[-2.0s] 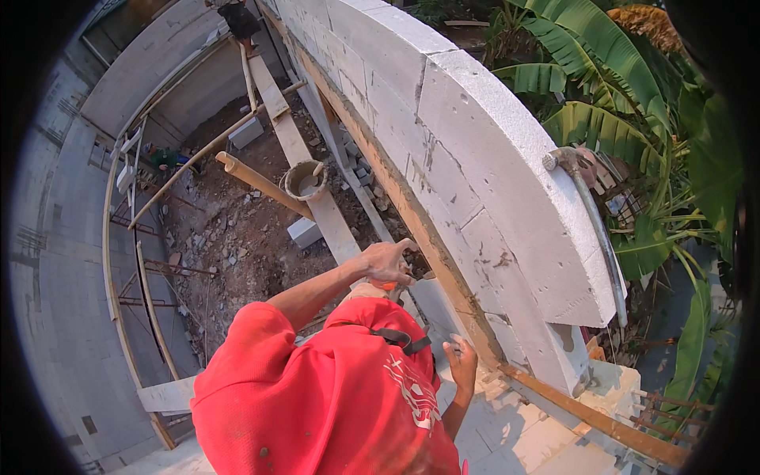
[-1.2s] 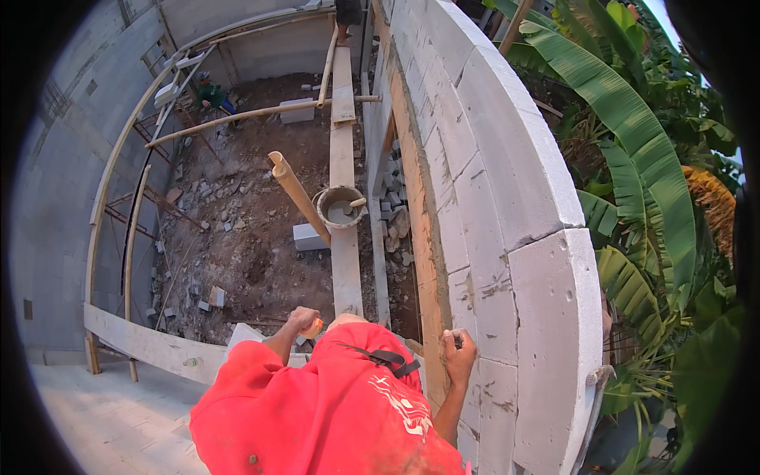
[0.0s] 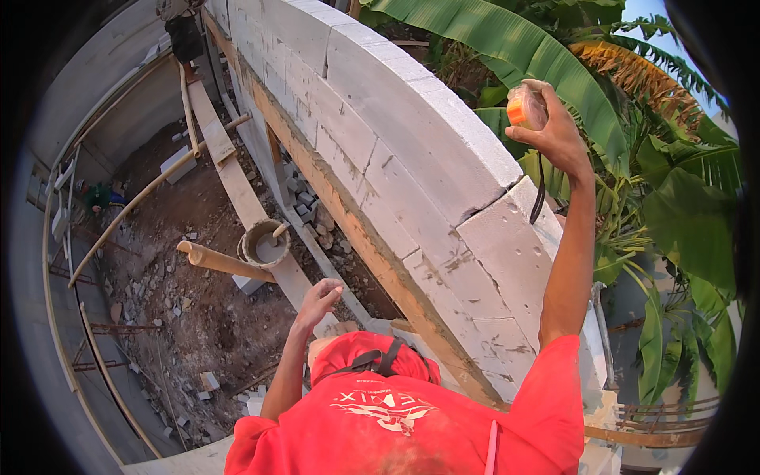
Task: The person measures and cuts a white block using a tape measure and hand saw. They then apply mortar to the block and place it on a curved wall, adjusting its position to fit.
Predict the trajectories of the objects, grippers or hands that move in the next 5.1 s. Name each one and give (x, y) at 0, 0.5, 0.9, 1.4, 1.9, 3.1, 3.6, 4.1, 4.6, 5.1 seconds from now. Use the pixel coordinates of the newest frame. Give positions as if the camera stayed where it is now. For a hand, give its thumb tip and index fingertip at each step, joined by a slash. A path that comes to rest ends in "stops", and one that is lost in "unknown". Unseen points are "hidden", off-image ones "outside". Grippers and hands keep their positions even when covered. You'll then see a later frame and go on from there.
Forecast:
orange tape measure: (525, 108) (488, 132) (492, 133) (492, 133) hidden hidden hidden hidden hidden hidden
left hand: (340, 287)/(341, 285) (296, 302)/(296, 301) (291, 328)/(292, 329) (287, 375)/(290, 375) (207, 279)/(192, 288) (203, 263)/(193, 274) (205, 264)/(196, 276) (200, 272)/(198, 286) (197, 212)/(199, 220) (169, 168)/(172, 175)
right hand: (515, 134)/(526, 87) (497, 149)/(483, 109) (511, 103)/(511, 78) (502, 102)/(514, 84) (427, 97)/(428, 87) (363, 43)/(367, 39) (363, 41)/(369, 38) (326, 28)/(331, 26) (281, 3)/outside (278, 9)/outside

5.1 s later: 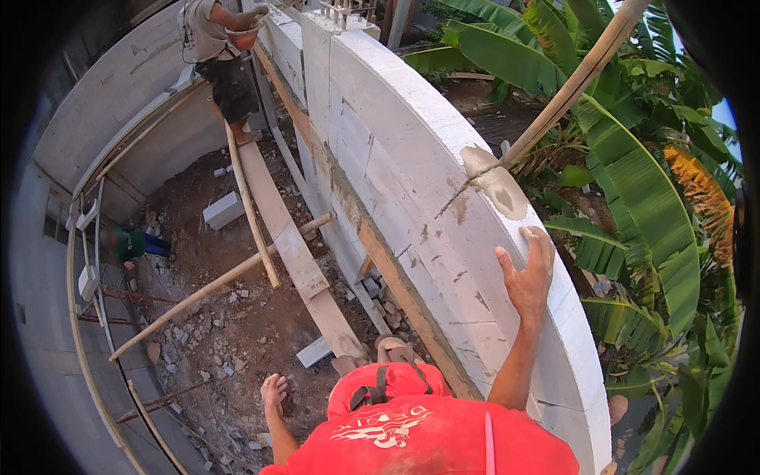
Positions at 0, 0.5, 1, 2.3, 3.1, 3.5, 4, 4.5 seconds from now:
left hand: (276, 375)/(279, 375) (294, 396)/(299, 396) (281, 361)/(286, 362) (224, 225)/(228, 232) (225, 219)/(229, 226) (220, 212)/(225, 219) (212, 220)/(218, 226) (252, 233)/(261, 237)
right hand: (502, 253)/(525, 231) (513, 247)/(531, 229) (480, 171)/(497, 162) (415, 83)/(420, 77) (341, 16)/(346, 18) (243, 32)/(242, 29) (210, 46)/(210, 45) (169, 100)/(167, 102)

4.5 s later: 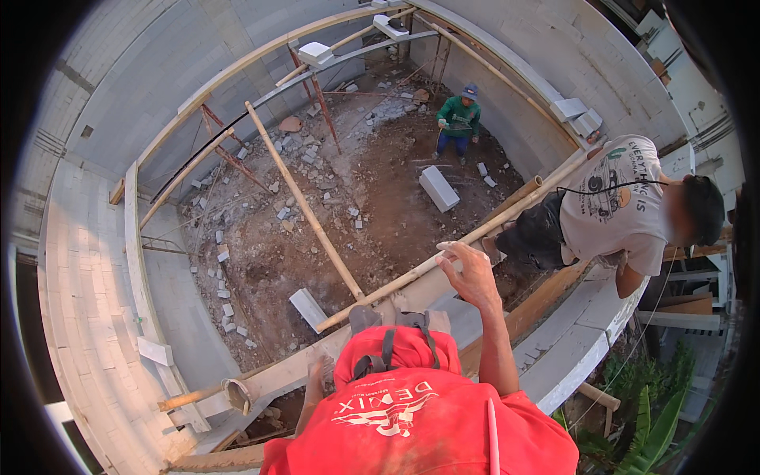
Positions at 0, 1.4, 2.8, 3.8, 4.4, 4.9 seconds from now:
hand saw with teal handle: hidden hidden (392, 257) (355, 274) (285, 312) (234, 343)
left hand: (324, 354)/(328, 355) (371, 377)/(373, 378) (379, 387)/(381, 389) outside outside outside
right hand: (441, 260)/(443, 249) (400, 251)/(408, 250) (402, 264)/(406, 267) (361, 282)/(367, 278) (289, 316)/(294, 313) (236, 346)/(241, 343)

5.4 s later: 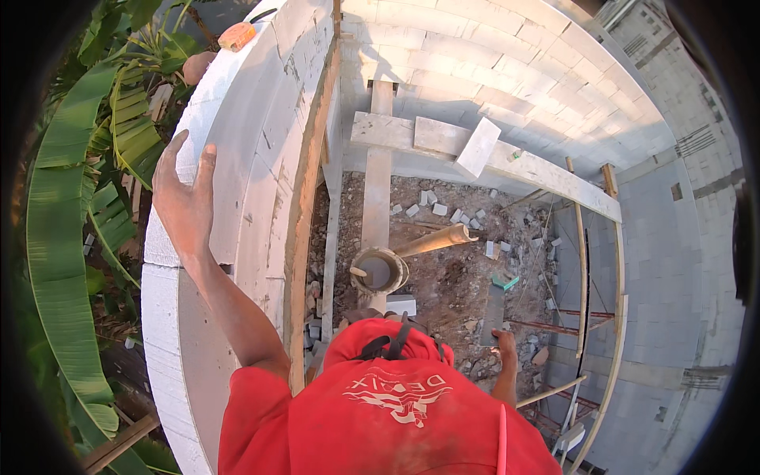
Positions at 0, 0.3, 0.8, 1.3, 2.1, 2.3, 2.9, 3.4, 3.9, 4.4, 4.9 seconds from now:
orange tape measure: (237, 36) (238, 33) (233, 48) outside hidden hidden (489, 52) (479, 63) (465, 78) (440, 68) (416, 61)
hand saw with teal handle: (495, 306) (509, 298) (518, 241) (455, 140) (453, 26) (452, 37) (477, 57) (469, 64) (417, 101) (371, 138) (388, 125)
left hand: (210, 143)/(183, 134) (254, 32)/(231, 26) (240, 49)/(233, 40) (251, 0)/outside (466, 21)/(474, 19) (481, 29)/(489, 27) (484, 55)/(490, 56) (465, 65)/(473, 68) (457, 83)/(463, 85) (429, 77)/(428, 76) (414, 67)/(413, 68)
right hand: (493, 328)/(490, 335) (508, 315)/(503, 321) (518, 256)/(517, 260) (464, 156)/(467, 165) (441, 58)/(444, 65) (440, 59)/(443, 65) (472, 67)/(479, 73) (469, 53)/(460, 68) (443, 92)/(438, 96) (384, 130)/(375, 136) (390, 119)/(377, 120)

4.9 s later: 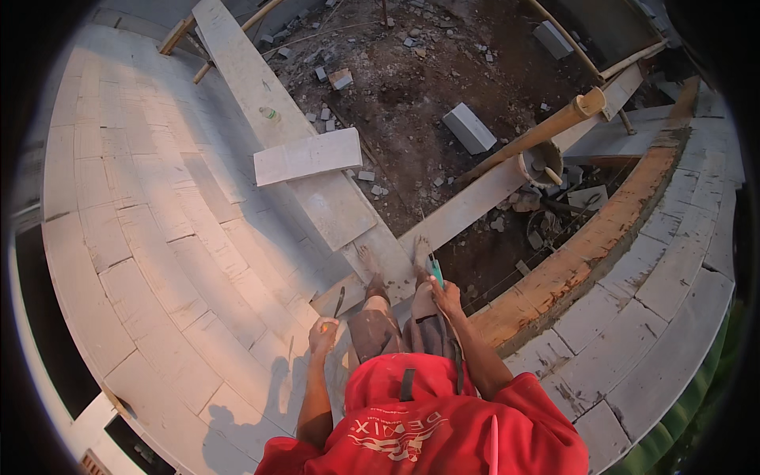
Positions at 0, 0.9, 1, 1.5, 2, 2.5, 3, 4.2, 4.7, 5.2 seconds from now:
orange tape measure: (325, 328) (378, 289) (377, 289) (384, 289) (384, 293) (373, 283) (301, 242) (260, 179) (294, 234) (309, 272)
hand saw with teal handle: (435, 272) (415, 224) (416, 223) (414, 211) (427, 202) (454, 255) (433, 217) (382, 243) stops
white concrete block: (308, 157) (308, 157) (308, 157) (308, 157) (308, 157) (308, 157) (308, 157) (312, 147) (310, 180) (322, 199)
left hand: (336, 321)/(334, 320) (387, 287)/(384, 285) (387, 287)/(384, 285) (394, 288)/(390, 284) (394, 291)/(391, 288) (383, 282)/(380, 279) (312, 244)/(302, 234) (254, 176)/(255, 173) (290, 235)/(293, 235) (308, 277)/(304, 270)
right hand: (431, 277)/(437, 288) (449, 270)/(456, 265) (450, 269)/(456, 265) (435, 240)/(442, 238) (443, 232)/(453, 231) (479, 314)/(485, 312) (451, 263)/(457, 268) (384, 144)/(392, 143) (340, 142)/(348, 132) (323, 187)/(325, 180)

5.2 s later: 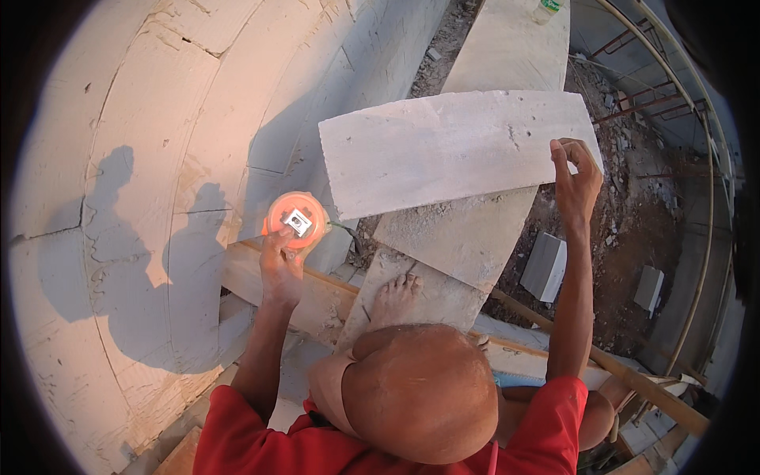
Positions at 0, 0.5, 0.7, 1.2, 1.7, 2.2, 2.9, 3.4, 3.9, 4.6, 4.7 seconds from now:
orange tape measure: (297, 221) (323, 236) (328, 242) (356, 248) (302, 221) (280, 180) (283, 159) (285, 146) stops
left hand: (286, 230)/(295, 202) (308, 242)/(335, 224) (360, 222)/(370, 203) (408, 253)/(418, 225) (314, 215)/(313, 217) (302, 171)/(300, 175) (310, 148)/(306, 153) (313, 135)/(311, 140) (309, 128)/(312, 131) stops
right hand: (553, 147)/(558, 145) (343, 287)/(332, 255) (335, 273)/(343, 238) (336, 271)/(328, 250) (461, 191)/(473, 175) (492, 150)/(497, 139) (491, 122)/(489, 113) (487, 110)/(482, 96) (484, 100)/(482, 95) (479, 94)/(476, 90) (478, 94)/(476, 89)

